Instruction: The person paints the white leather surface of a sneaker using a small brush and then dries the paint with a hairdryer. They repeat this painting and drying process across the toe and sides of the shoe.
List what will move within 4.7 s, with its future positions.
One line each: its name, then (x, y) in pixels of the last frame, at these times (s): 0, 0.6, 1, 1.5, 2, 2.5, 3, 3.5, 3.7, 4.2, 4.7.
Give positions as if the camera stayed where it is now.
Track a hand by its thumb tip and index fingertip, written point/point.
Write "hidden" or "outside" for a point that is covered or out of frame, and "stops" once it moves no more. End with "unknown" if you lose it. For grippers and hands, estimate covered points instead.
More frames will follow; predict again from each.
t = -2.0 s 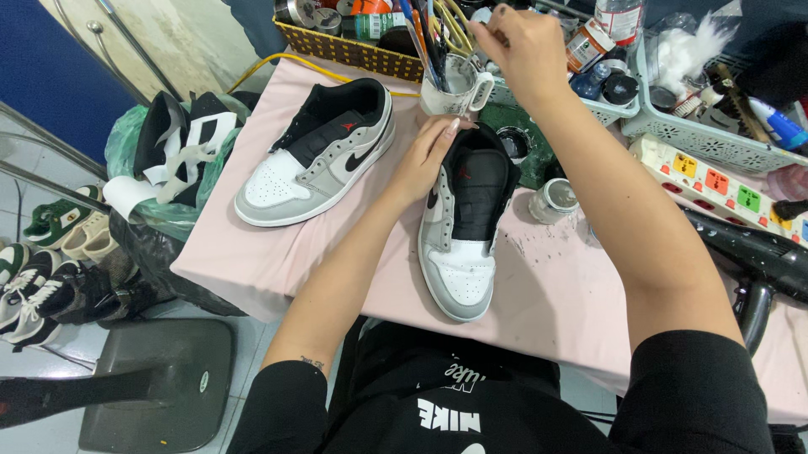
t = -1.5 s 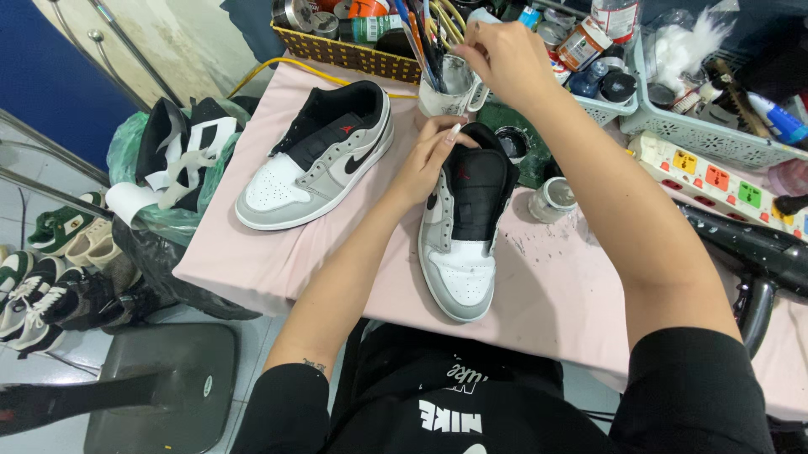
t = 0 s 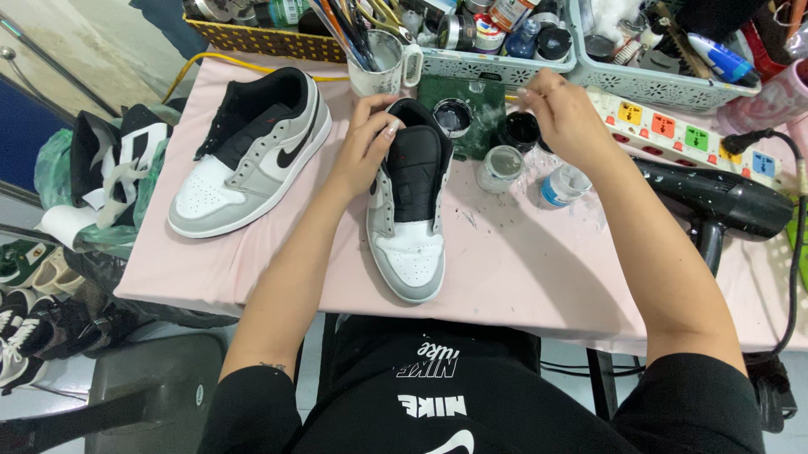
thin clear-handled paintbrush: (530, 101) (509, 127) (611, 122) (698, 195) (632, 199) (644, 193) (671, 209) (532, 267) (508, 284) (488, 271) (490, 268)
left hand: (392, 129)/(399, 130) (408, 138)/(400, 131) (415, 138)/(398, 134) (418, 140)/(401, 137) (418, 141)/(403, 130) (420, 140)/(405, 129) (420, 140)/(403, 129) (426, 133)/(411, 123) stops
right hand: (527, 93)/(531, 95) (519, 118)/(526, 128) (615, 110)/(596, 114) (694, 189)/(704, 196) (618, 202)/(629, 194) (645, 200)/(653, 195) (711, 200)/(702, 216) (576, 273)/(584, 279) (495, 280)/(502, 274) (479, 271)/(479, 263) (482, 272)/(485, 264)

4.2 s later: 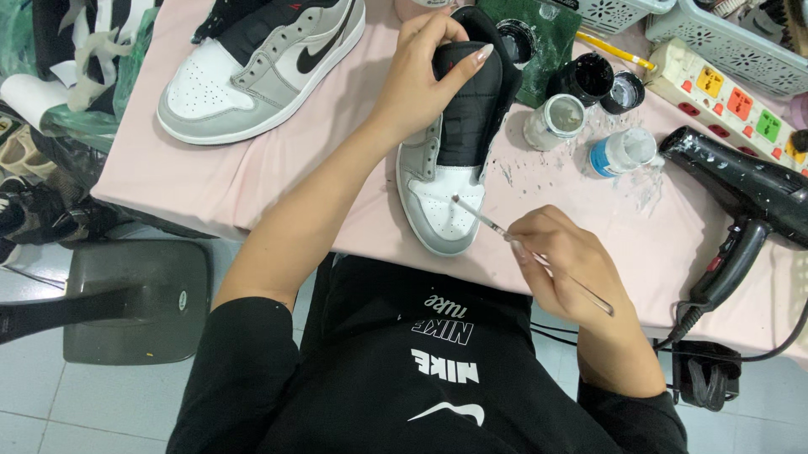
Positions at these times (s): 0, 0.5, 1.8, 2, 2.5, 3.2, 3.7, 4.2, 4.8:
thin clear-handled paintbrush: (533, 253) (534, 249) (552, 270) (552, 267) (537, 247) (568, 242) (531, 249) (563, 253) (567, 249)
right hand: (518, 249)/(526, 244) (521, 249)/(532, 245) (521, 252)/(535, 255) (522, 255)/(534, 256) (526, 247)/(534, 242) (560, 217)/(565, 229) (523, 242)/(535, 248) (561, 234)/(568, 240) (564, 230)/(570, 236)

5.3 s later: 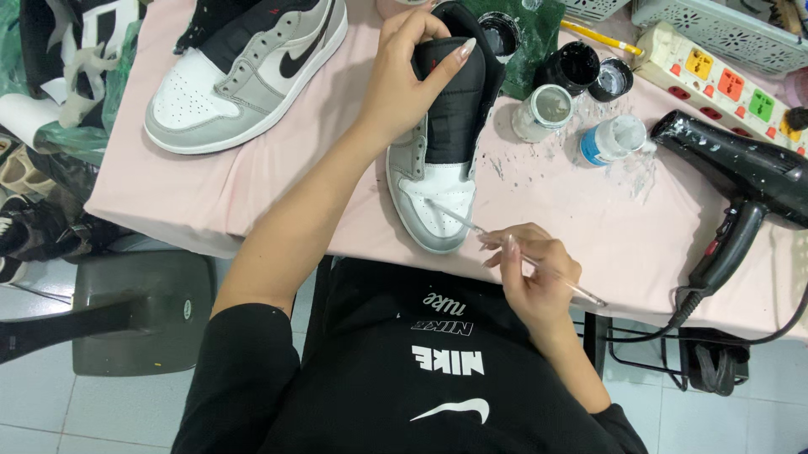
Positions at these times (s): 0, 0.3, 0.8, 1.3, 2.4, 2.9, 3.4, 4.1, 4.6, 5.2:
thin clear-handled paintbrush: (515, 252) (523, 246) (569, 246) (569, 235) (530, 261) (523, 262) (507, 256) (554, 250) (566, 229) (564, 260)
right hand: (510, 244)/(520, 250) (516, 235)/(524, 238) (557, 227)/(563, 234) (571, 220)/(574, 226) (514, 259)/(530, 257) (507, 267)/(515, 259) (494, 255)/(502, 249) (536, 248)/(548, 246) (556, 226)/(563, 229) (536, 252)/(547, 262)

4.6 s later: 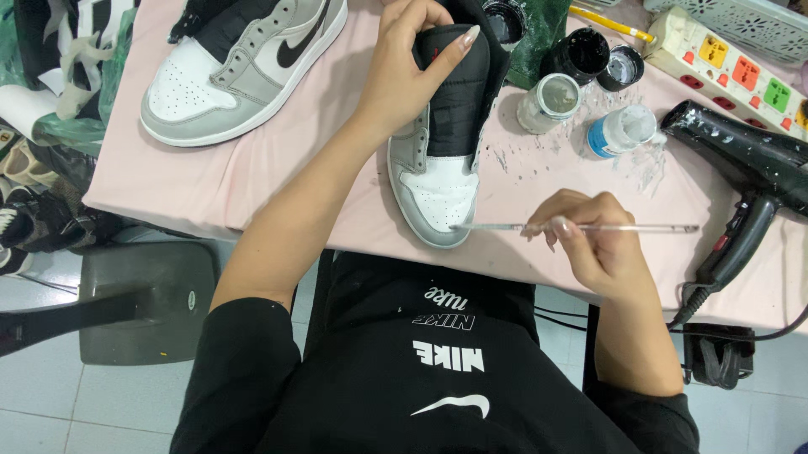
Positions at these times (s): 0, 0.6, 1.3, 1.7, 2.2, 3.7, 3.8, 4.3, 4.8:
grey and white sneaker: (442, 124) (443, 124) (443, 123) (438, 104) (443, 114) (430, 113) stops
thin clear-handled paintbrush: (574, 227) (572, 261) (656, 227) (632, 170) stops
black hairdryer: (752, 159) (752, 159) (752, 159) (752, 159) (782, 175) (673, 82) (669, 70) (648, 51) (712, 68)
left hand: (467, 44)/(445, 30) (468, 42)/(445, 30) (462, 39)/(440, 27) (438, 13)/(418, 16) (451, 25)/(426, 24) (441, 16)/(421, 27) (441, 17)/(419, 30) (443, 14)/(420, 24) (441, 22)/(421, 26)
right hand: (563, 218)/(570, 222) (542, 245)/(553, 256) (657, 209)/(659, 209) (614, 195)/(621, 181) (716, 234)/(787, 232) (694, 154)/(714, 117) (699, 142)/(713, 97) (696, 125)/(711, 67) (727, 143)/(737, 103)

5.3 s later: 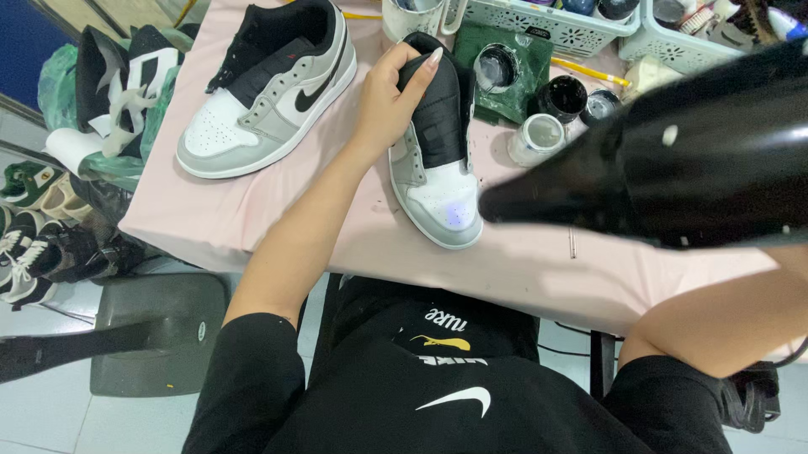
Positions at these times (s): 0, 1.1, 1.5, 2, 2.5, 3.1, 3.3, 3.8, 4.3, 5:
grey and white sneaker: (433, 143) (423, 115) (424, 115) (431, 123) (434, 133) stops
black hairdryer: (688, 164) (677, 249) (672, 249) (686, 277) (693, 272) (678, 264) (671, 266) (680, 275) (698, 272) (680, 270)
left hand: (434, 60)/(422, 74) (422, 77)/(406, 89) (425, 78)/(408, 89) (413, 56)/(404, 73) (417, 59)/(409, 78) (432, 72)/(419, 87) stops
right hand: (689, 173)/(702, 142) (720, 237)/(757, 223) (715, 238)/(751, 224) (719, 244)/(756, 231) (721, 248)/(758, 237) (722, 242)/(761, 230) (721, 244)/(761, 232) (722, 246)/(764, 235) (731, 249)/(774, 237) (728, 249)/(772, 237)

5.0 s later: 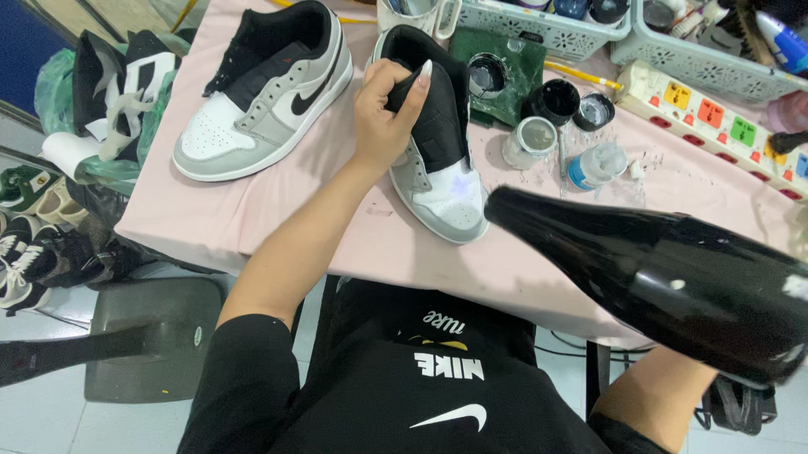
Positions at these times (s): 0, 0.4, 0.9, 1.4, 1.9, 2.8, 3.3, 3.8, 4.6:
grey and white sneaker: (429, 137) (429, 138) (429, 138) (427, 140) (427, 141) (427, 143) (446, 149) (457, 149) (457, 137)
black hairdryer: (675, 277) (697, 290) (691, 285) (686, 271) (706, 289) (749, 199) stops
left hand: (426, 80)/(412, 92) (425, 80)/(411, 92) (422, 79)/(408, 93) (420, 79)/(406, 91) (419, 78)/(407, 91) (378, 51)/(382, 72) (417, 38)/(418, 53) (475, 35)/(461, 55) (436, 189)/(422, 154)
right hand: (723, 256)/(767, 245) (728, 262)/(775, 254) (732, 264)/(779, 256) (735, 261)/(784, 253) (740, 266)/(789, 258) (723, 260)/(764, 254) (702, 235)/(753, 216) (489, 205)/(459, 195) (462, 234)/(469, 187)

